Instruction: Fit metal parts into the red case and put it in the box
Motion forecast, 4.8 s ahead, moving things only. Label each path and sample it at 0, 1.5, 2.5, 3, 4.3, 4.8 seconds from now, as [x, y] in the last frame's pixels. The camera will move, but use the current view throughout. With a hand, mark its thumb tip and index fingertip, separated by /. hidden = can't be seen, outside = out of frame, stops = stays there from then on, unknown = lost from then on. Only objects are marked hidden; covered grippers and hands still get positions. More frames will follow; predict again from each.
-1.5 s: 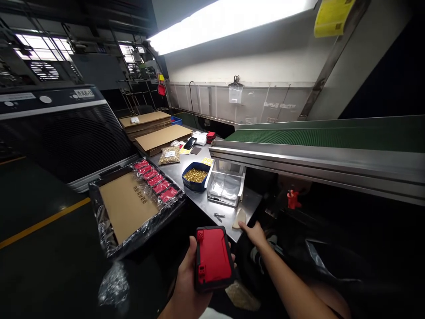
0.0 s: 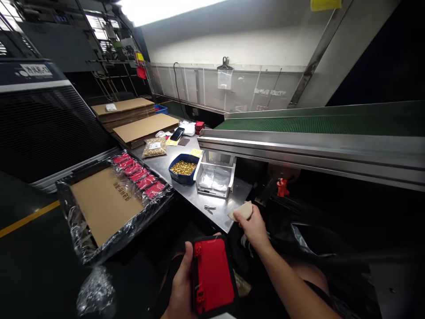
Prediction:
red and black plastic case: [214, 276] [213, 278] [210, 272] [201, 271] [182, 280] [185, 281]
beige half-round block: [242, 211] [231, 205] stops
small metal clippers: [210, 209] [210, 209] [210, 209] [210, 209] [179, 261] [182, 264]
left hand: [191, 242]/[217, 238] [230, 313]/[219, 246] [189, 239]/[198, 245] [181, 238]/[203, 232] [160, 244]/[185, 238] [167, 243]/[191, 238]
right hand: [237, 213]/[243, 206] [230, 261]/[220, 249] [219, 300]/[227, 236] [226, 237]/[213, 268] [180, 267]/[174, 265] [182, 271]/[176, 271]

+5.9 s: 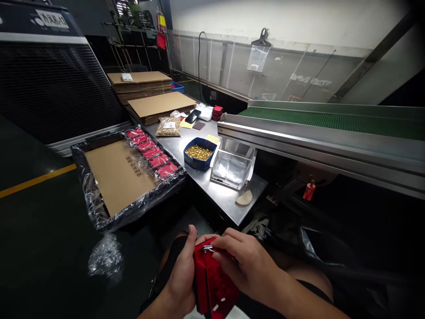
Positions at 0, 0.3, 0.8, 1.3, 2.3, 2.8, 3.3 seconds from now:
red and black plastic case: [214, 279] [215, 279] [220, 277] [227, 271] [236, 261] [245, 261] [244, 263]
small metal clippers: [209, 249] [209, 252] [243, 233] [243, 251] [256, 218] [265, 225] [269, 223]
left hand: [199, 226]/[218, 234] [201, 226]/[221, 239] [200, 226]/[223, 239] [205, 230]/[212, 228] [238, 280]/[228, 254] [243, 273]/[231, 267] [241, 267]/[230, 259]
right hand: [218, 255]/[211, 253] [216, 262]/[210, 252] [246, 248]/[243, 235] [247, 254]/[238, 255] [257, 216]/[249, 227] [267, 220]/[258, 233] [269, 228]/[259, 230]

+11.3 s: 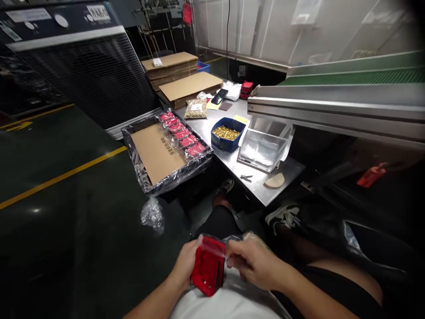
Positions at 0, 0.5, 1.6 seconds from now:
red and black plastic case: [209, 266] [224, 238] [161, 146]
small clear plastic bag: [215, 249] [223, 231] [160, 153]
left hand: [207, 239]/[207, 249] [215, 230]/[209, 243] [165, 142]/[160, 140]
right hand: [231, 262]/[231, 265] [232, 244]/[230, 247] [252, 187]/[252, 182]

